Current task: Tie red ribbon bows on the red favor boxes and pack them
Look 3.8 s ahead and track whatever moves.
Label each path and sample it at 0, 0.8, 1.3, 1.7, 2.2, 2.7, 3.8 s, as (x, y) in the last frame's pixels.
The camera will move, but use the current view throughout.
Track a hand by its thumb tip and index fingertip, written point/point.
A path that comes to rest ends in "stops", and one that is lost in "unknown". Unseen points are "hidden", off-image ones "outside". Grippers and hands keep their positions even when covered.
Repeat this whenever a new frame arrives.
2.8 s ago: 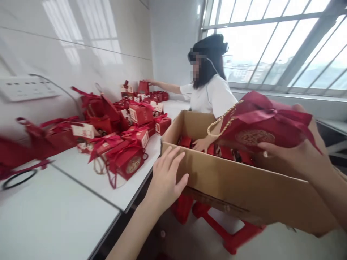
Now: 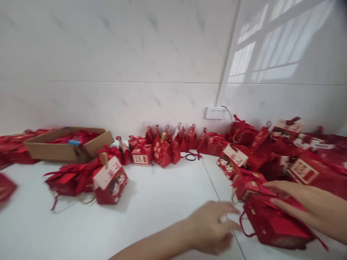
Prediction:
cartoon couple favor box with gold loop: (111, 182) (142, 174) (171, 177) (165, 186) (165, 187) (164, 185) (166, 192)
left hand: (232, 234)/(239, 230) (135, 158)/(133, 159) (172, 151)/(172, 155) (162, 148)/(157, 160) (162, 148)/(153, 162) (160, 148)/(155, 162) (164, 158)/(161, 166)

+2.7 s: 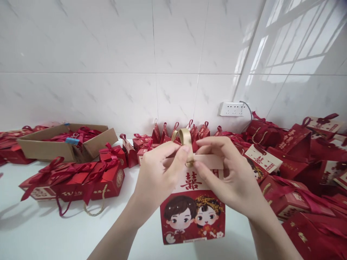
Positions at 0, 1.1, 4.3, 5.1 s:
cartoon couple favor box with gold loop: (192, 202) (198, 215) (219, 193) (200, 190)
left hand: (186, 148)/(179, 168) (192, 163)/(187, 175) (209, 184)/(209, 164) (183, 137)/(183, 142)
right hand: (197, 163)/(193, 155) (198, 162)/(198, 173) (217, 128)/(207, 135) (207, 142)/(212, 157)

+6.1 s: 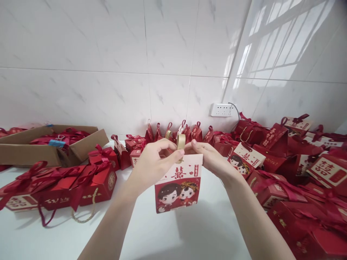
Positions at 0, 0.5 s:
left hand: (183, 150)/(180, 159) (178, 141)/(177, 150)
right hand: (188, 143)/(180, 155) (182, 157)/(181, 153)

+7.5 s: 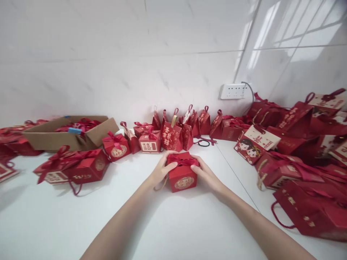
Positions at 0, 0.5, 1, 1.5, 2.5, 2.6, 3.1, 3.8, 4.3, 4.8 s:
red favor box with gold rope handle and ribbon: (182, 173) (181, 177) (184, 176) (184, 175) (178, 185) (179, 188) (177, 187) (179, 187) (179, 186) (181, 187)
left hand: (177, 162)/(177, 155) (167, 157)/(169, 158) (168, 166)/(159, 176) (135, 153)/(128, 162) (173, 128)/(178, 118) (169, 125)/(172, 117) (171, 152)/(169, 151) (171, 180)/(168, 181) (170, 180)/(158, 181) (169, 183)/(158, 185)
right hand: (191, 164)/(188, 155) (194, 165)/(200, 175) (201, 160)/(204, 167) (236, 142)/(239, 149) (187, 124)/(192, 115) (195, 123)/(200, 113) (200, 174)/(209, 184) (188, 182)/(201, 182) (195, 179)/(204, 180) (199, 182)/(205, 185)

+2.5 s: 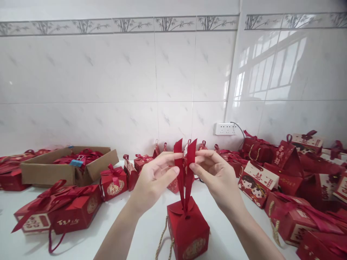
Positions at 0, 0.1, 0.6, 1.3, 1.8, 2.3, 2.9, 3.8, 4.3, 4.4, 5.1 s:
red favor box with gold rope handle and ribbon: (188, 230) (189, 234) (182, 235) (183, 237) (184, 237) (186, 238) (193, 242) (199, 249) stops
left hand: (179, 166)/(183, 156) (175, 163)/(177, 155) (174, 190)/(172, 189) (174, 226)/(170, 228) (173, 227)/(159, 228) (172, 231)/(158, 235) (177, 233)/(164, 242) (178, 232)/(176, 232) (189, 226)/(178, 236) (191, 228)/(177, 238) (198, 207)/(191, 214)
right hand: (191, 163)/(194, 155) (197, 163)/(201, 154) (207, 219)/(218, 233) (194, 231)/(208, 230) (201, 226)/(212, 228) (206, 230)/(213, 236) (212, 223)/(215, 234) (192, 218)/(195, 211) (193, 219)/(190, 217) (193, 219)/(190, 218) (196, 222)/(194, 229)

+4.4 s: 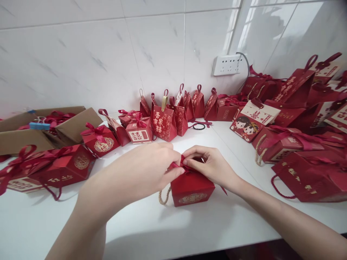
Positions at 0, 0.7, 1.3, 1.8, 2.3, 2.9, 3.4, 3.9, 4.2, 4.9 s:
left hand: (181, 169)/(167, 178) (190, 150)/(181, 157) (181, 156)/(181, 159) (171, 150)/(177, 151) (177, 160)/(183, 161) (184, 158)/(185, 168) (179, 159)/(180, 170) (176, 155)/(176, 173) (173, 176)/(175, 182) (170, 177)/(168, 188)
right hand: (184, 161)/(181, 160) (187, 162)/(185, 168) (183, 161)/(184, 165) (185, 162)/(184, 166) (185, 159)/(183, 164) (186, 157)/(187, 161) (186, 168)/(190, 168) (192, 160)/(191, 165) (202, 166)/(200, 173) (207, 172)/(204, 165)

